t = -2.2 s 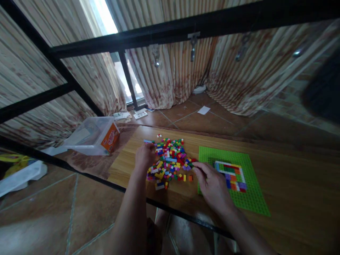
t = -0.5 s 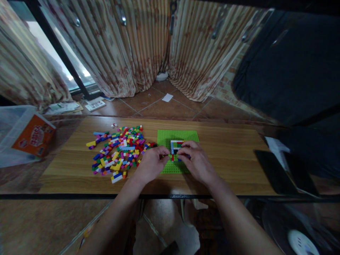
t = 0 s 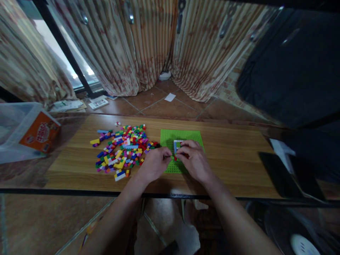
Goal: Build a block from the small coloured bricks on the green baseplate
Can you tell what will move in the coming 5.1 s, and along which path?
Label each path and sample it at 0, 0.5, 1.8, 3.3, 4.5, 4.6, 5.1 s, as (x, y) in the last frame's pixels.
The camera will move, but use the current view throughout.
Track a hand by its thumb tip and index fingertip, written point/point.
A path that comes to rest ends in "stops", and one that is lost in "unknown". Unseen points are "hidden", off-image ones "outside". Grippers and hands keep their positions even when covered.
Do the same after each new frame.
light blue brick: hidden hidden hidden hidden (176, 152) (175, 153) (193, 150)
left hand: (169, 158)/(173, 159) (168, 159)/(173, 160) (172, 157)/(174, 160) (127, 151)/(133, 146) (173, 155)/(174, 158) (176, 155)/(176, 159) (172, 149)/(172, 153)
right hand: (178, 154)/(176, 157) (177, 153)/(176, 156) (178, 154)/(180, 154) (180, 148)/(182, 152) (179, 155)/(176, 152) (178, 157)/(174, 156) (195, 151)/(191, 152)

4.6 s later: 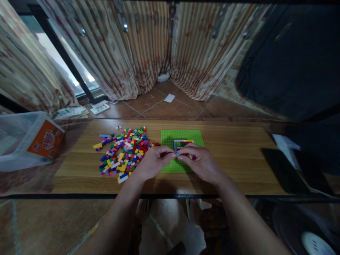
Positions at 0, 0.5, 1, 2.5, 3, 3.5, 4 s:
light blue brick: (176, 154) (194, 149) (184, 153) (180, 151) (184, 154) stops
left hand: (176, 156)/(177, 159) (172, 150)/(172, 154) (173, 153)/(175, 155) (172, 154)/(175, 157) (159, 147)/(161, 150) (118, 146)/(120, 146) (126, 149)/(128, 148)
right hand: (178, 157)/(175, 156) (195, 151)/(192, 151) (190, 154)/(188, 155) (183, 150)/(194, 138) (190, 144)/(194, 139) (187, 149)/(192, 142) (188, 147)/(192, 142)

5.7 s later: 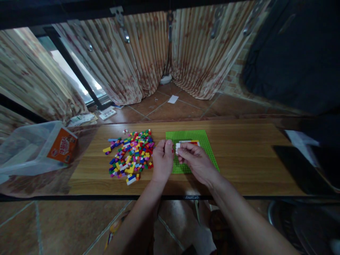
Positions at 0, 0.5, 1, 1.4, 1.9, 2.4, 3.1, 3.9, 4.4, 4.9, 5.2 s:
white brick: (177, 147) (203, 141) (194, 153) (191, 156) stops
left hand: (170, 141)/(171, 151) (137, 143)/(136, 148) (137, 143)/(132, 147) (138, 142)/(136, 145) (170, 147)/(168, 145) (183, 153)/(180, 144) (188, 154)/(179, 144) (158, 139)/(157, 136) (136, 140)/(135, 138) (140, 142)/(141, 141) (142, 143)/(143, 141)
right hand: (175, 150)/(176, 150) (200, 144)/(202, 141) (194, 154)/(194, 152) (194, 156)/(192, 155) (196, 157)/(197, 156) (199, 150)/(200, 148) (194, 153)/(197, 151) (198, 141)/(197, 144) (172, 156)/(171, 159) (161, 167)/(159, 167) (162, 167)/(159, 167)

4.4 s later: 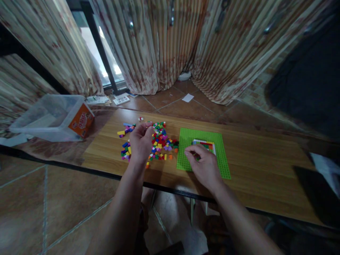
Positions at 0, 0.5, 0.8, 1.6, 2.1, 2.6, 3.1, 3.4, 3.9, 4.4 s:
orange brick: (171, 157) (170, 158) (173, 158) (203, 154) (204, 153) hidden hidden hidden hidden (201, 158)
left hand: (154, 128)/(154, 126) (158, 131)/(159, 130) (160, 132)/(161, 131) (166, 135)/(167, 134) stops
right hand: (187, 152)/(184, 154) (170, 160)/(168, 160) (173, 160)/(170, 159) (203, 156)/(200, 156) (206, 155)/(201, 154) (204, 156)/(195, 157) (204, 156)/(196, 156) (201, 157)/(196, 156) (201, 157)/(195, 157) (205, 152)/(202, 148)

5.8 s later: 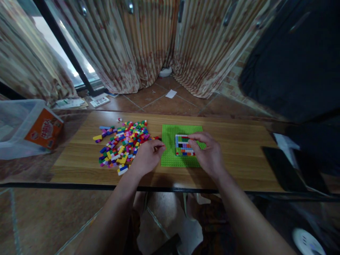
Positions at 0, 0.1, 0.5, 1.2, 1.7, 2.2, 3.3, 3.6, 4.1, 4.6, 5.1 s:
orange brick: (168, 148) (169, 148) (176, 148) (189, 144) (183, 153) stops
dark green brick: hidden hidden hidden hidden hidden hidden (160, 140) (160, 140) (166, 144) (173, 149) (177, 151)
left hand: (165, 148)/(168, 151) (170, 147)/(171, 152) (178, 148)/(174, 155) (173, 148)/(168, 157) (174, 153)/(172, 160) (173, 154)/(171, 162) (155, 142)/(159, 140) (154, 143)/(159, 142) (153, 145)/(155, 145) (171, 150)/(174, 152) (175, 155)/(177, 154)
right hand: (191, 140)/(188, 139) (184, 146)/(181, 143) (176, 151)/(172, 150) (191, 144)/(188, 145) (183, 153)/(183, 153) (184, 153)/(184, 154) (188, 143)/(186, 146) (190, 143)/(188, 146) (189, 142)/(187, 147) (194, 140)/(191, 144) (193, 140)/(190, 144)

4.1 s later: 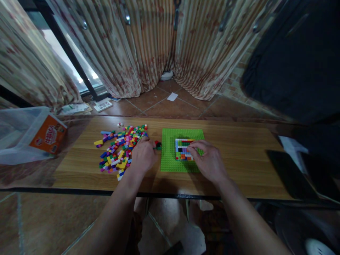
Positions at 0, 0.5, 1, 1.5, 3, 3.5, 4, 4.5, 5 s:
dark green brick: (166, 149) (173, 154) (176, 156) (179, 153) (194, 142) (195, 142) (195, 142) (194, 143) (184, 149)
left hand: (153, 149)/(155, 149) (170, 155)/(173, 157) (175, 160)/(177, 158) (180, 158)/(179, 156) (176, 160)/(180, 157) (175, 158)/(180, 154) (179, 157)/(181, 161) (179, 158)/(180, 162) (168, 152)/(173, 152)
right hand: (189, 147)/(187, 151) (193, 144)/(190, 149) (193, 144)/(189, 148) (181, 153)/(180, 154) (197, 142)/(196, 139) (197, 142)/(196, 139) (198, 142)/(197, 139) (197, 142)/(196, 139) (184, 150)/(182, 149)

